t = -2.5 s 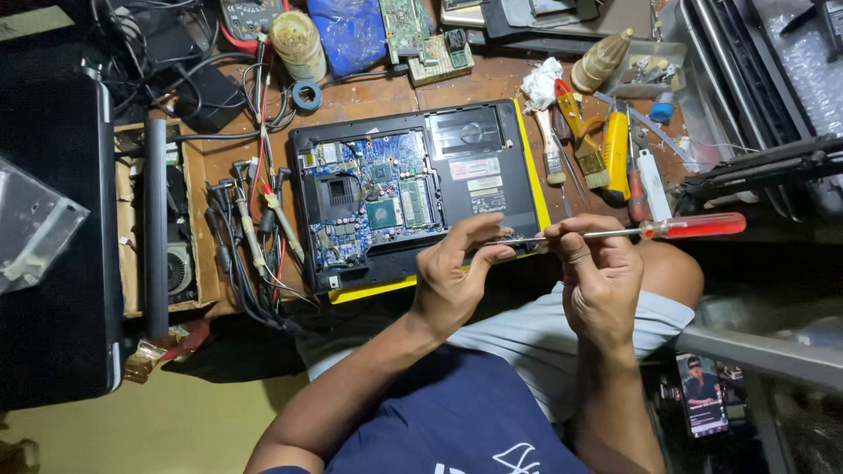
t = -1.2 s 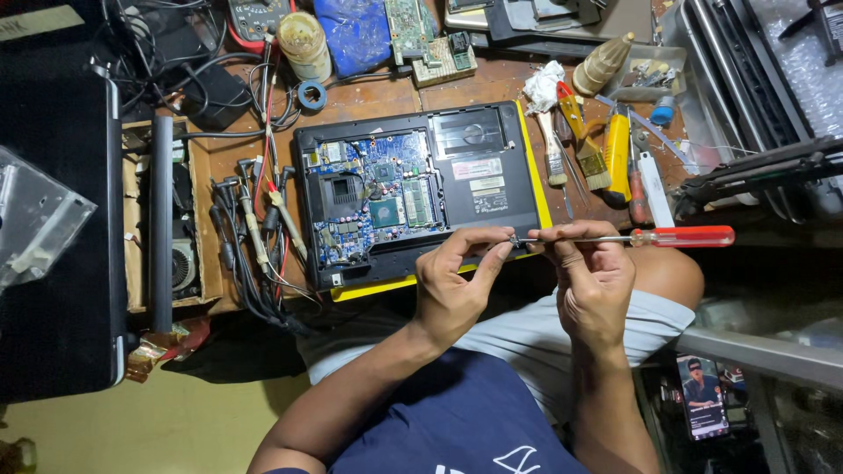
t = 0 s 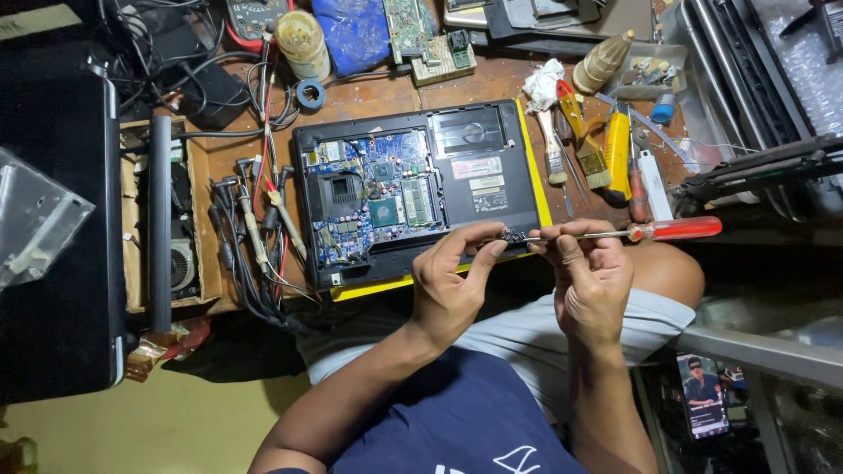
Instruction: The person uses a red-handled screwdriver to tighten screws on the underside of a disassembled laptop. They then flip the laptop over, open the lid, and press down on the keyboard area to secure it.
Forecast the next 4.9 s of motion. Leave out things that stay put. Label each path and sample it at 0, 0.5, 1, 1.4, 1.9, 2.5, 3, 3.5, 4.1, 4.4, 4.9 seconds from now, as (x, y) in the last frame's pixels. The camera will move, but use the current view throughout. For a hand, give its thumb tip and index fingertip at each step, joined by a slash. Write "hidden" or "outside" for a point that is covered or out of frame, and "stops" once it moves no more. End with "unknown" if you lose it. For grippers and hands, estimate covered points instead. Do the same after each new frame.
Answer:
red-handled screwdriver: (635, 233) (637, 244) (659, 248) (656, 251) (700, 252) (629, 211) (601, 204) (622, 194) (622, 184) (616, 187) (604, 197)
left hand: (501, 241)/(502, 226) (482, 231)/(488, 237) (482, 225)/(496, 238) (483, 227)/(495, 240) (480, 222)/(491, 200) (504, 237)/(509, 217) (557, 241)/(556, 213) (554, 223)/(565, 224) (551, 236)/(551, 224) (545, 239)/(560, 217) (577, 216)/(574, 207)
right hand: (565, 234)/(566, 231) (557, 237)/(558, 240) (579, 234)/(582, 238) (573, 237)/(576, 240) (597, 227)/(602, 231) (571, 216)/(571, 218) (558, 216)/(575, 227) (577, 210)/(606, 165) (619, 182)/(634, 163) (610, 185)/(622, 170) (582, 186)/(634, 195)

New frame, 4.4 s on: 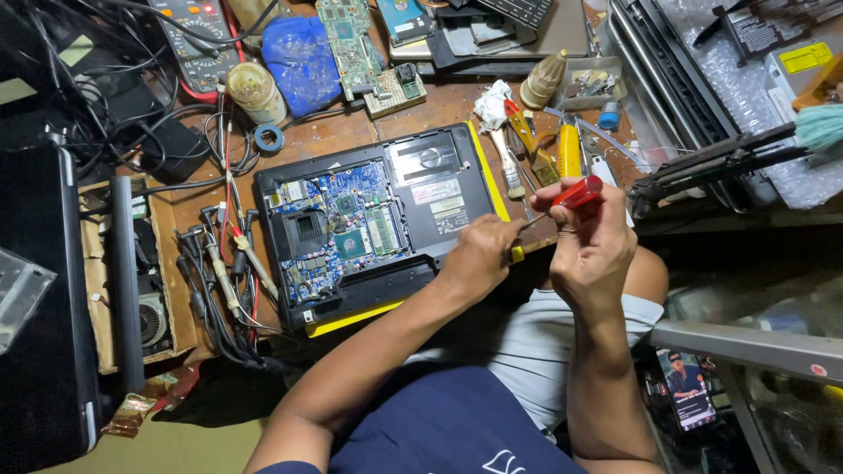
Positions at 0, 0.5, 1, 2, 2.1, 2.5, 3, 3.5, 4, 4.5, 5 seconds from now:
red-handled screwdriver: (560, 201) (554, 209) (546, 201) (589, 206) (595, 209) (516, 186) (494, 173) (502, 190) (527, 199) (533, 203) (471, 218)
left hand: (514, 250)/(524, 228) (536, 228)/(532, 220) (524, 224)/(543, 223) (536, 242)/(538, 208) (481, 241)/(513, 206) (417, 218)/(408, 197) (399, 215)/(402, 207) (386, 211)/(393, 213) (387, 214)/(390, 216) (390, 228)/(388, 208) (384, 239)/(390, 226)
right hand: (553, 201)/(564, 184) (532, 202)/(582, 205) (541, 202)/(556, 180) (571, 195)/(596, 190) (609, 195)/(636, 189) (456, 198)/(457, 192) (442, 192)/(443, 193) (452, 198)/(452, 199) (472, 200)/(471, 201) (460, 214)/(464, 218) (425, 239)/(424, 238)

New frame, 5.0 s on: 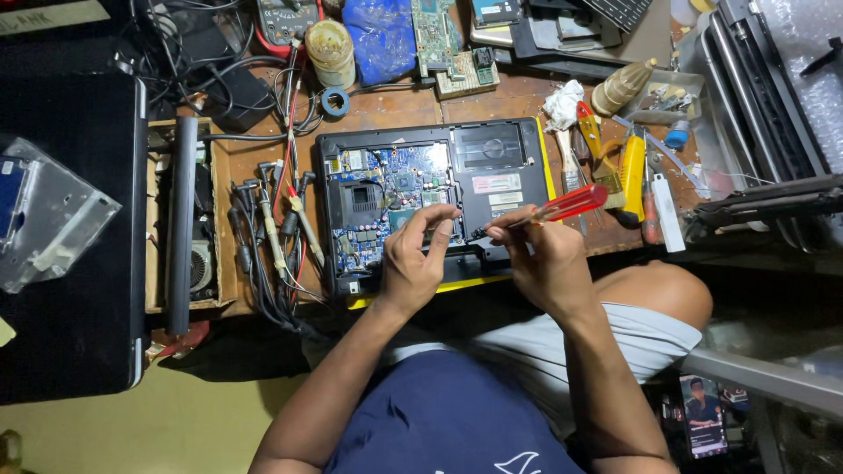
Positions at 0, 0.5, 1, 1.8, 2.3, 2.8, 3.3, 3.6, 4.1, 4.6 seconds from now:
red-handled screwdriver: (543, 215) (497, 220) (513, 212) (503, 214) (575, 198) (601, 210) (593, 217) (619, 233) (635, 251) (641, 255)
left hand: (447, 222)/(454, 210) (480, 241)/(483, 221) (484, 229)/(491, 226) (484, 219)/(490, 231) (476, 238)/(485, 226) (489, 251)/(490, 225) (484, 238)/(490, 238) (464, 218)/(469, 224) (459, 219)/(467, 223) (470, 227)/(476, 224)
right hand: (490, 229)/(490, 228) (488, 225)/(492, 234) (488, 222)/(487, 182) (487, 221)/(485, 199) (568, 189)/(589, 178) (534, 221)/(542, 220) (531, 220)/(534, 221) (555, 221)/(557, 224) (567, 233)/(573, 237) (560, 235)/(571, 240)

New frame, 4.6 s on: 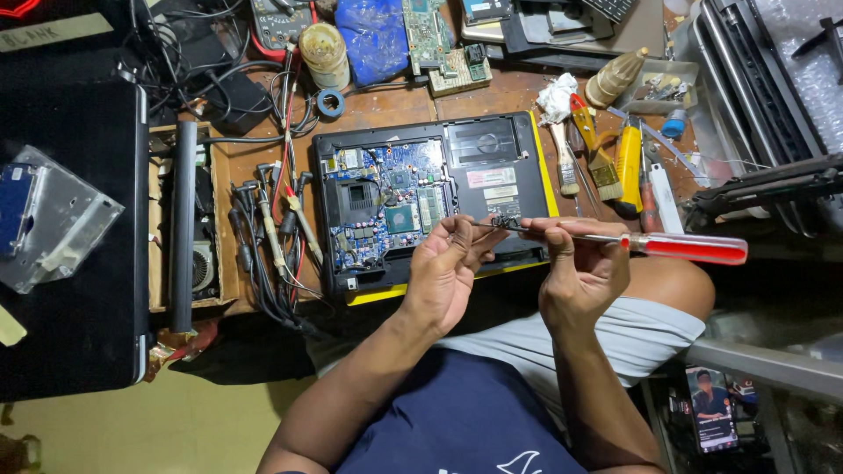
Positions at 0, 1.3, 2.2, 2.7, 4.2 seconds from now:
red-handled screwdriver: (632, 242) (531, 230) (527, 233) (524, 228) (516, 186)
left hand: (464, 222)/(471, 219) (502, 237)/(513, 242) (499, 230)/(507, 246) (507, 241)/(516, 232) (406, 232)/(425, 237)
right hand: (551, 225)/(563, 230) (510, 247)/(526, 182) (510, 236)/(500, 216) (509, 222)/(517, 208) (458, 206)/(459, 204)

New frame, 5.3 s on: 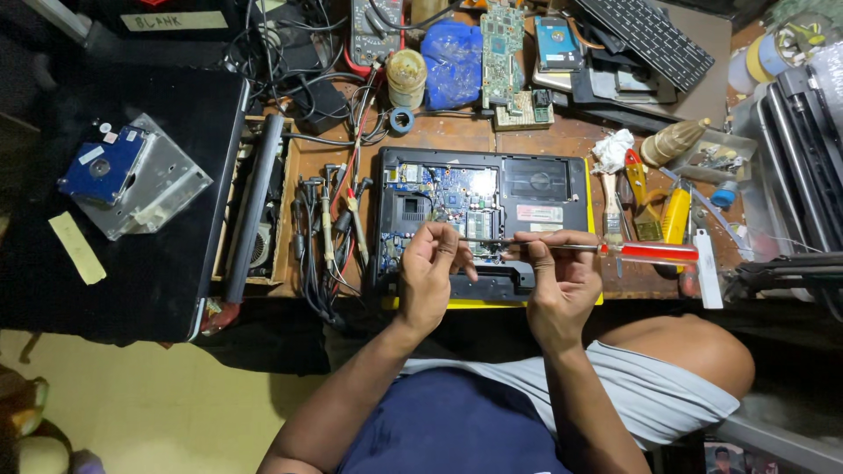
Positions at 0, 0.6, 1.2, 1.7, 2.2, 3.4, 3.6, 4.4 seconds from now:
red-handled screwdriver: (607, 249) (563, 237) (504, 240) (478, 248) (476, 228) (498, 225) (545, 210) (535, 204)
left hand: (453, 230)/(460, 240) (410, 225)/(420, 207) (432, 245)/(450, 236) (460, 253)/(461, 250) (463, 244)/(467, 254) (479, 272)/(469, 236) (453, 249)/(464, 238) (471, 238)/(472, 226)
right hand: (540, 240)/(548, 243) (498, 242)/(498, 245) (474, 252)/(471, 259) (464, 256)/(472, 255) (469, 236)/(466, 210) (488, 227)/(488, 209) (548, 207)/(543, 190) (484, 216)/(483, 214)

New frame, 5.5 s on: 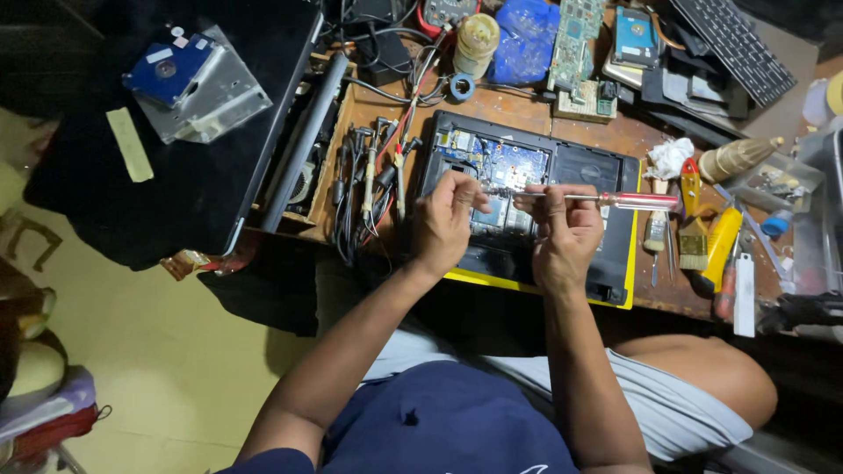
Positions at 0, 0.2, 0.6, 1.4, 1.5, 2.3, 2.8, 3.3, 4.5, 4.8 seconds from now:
red-handled screwdriver: (606, 199) (608, 197) (598, 194) (562, 205) (545, 211) (489, 226) (475, 204) (483, 217) stops
left hand: (473, 180)/(480, 198) (458, 178)/(467, 196) (440, 190)/(445, 205) (429, 207)/(453, 197) (421, 203)/(442, 185) (473, 246)/(474, 224) (447, 232)/(468, 228) (468, 224)/(479, 226) (463, 231)/(478, 237) (475, 241)/(470, 207)
right hand: (556, 187)/(551, 190) (555, 186)/(552, 189) (540, 189)/(537, 191) (498, 212)/(497, 217) (495, 224)/(497, 225) (468, 234)/(480, 236) (470, 234)/(463, 192) (458, 221)/(485, 198) (459, 236)/(473, 200) (468, 226)/(500, 207)

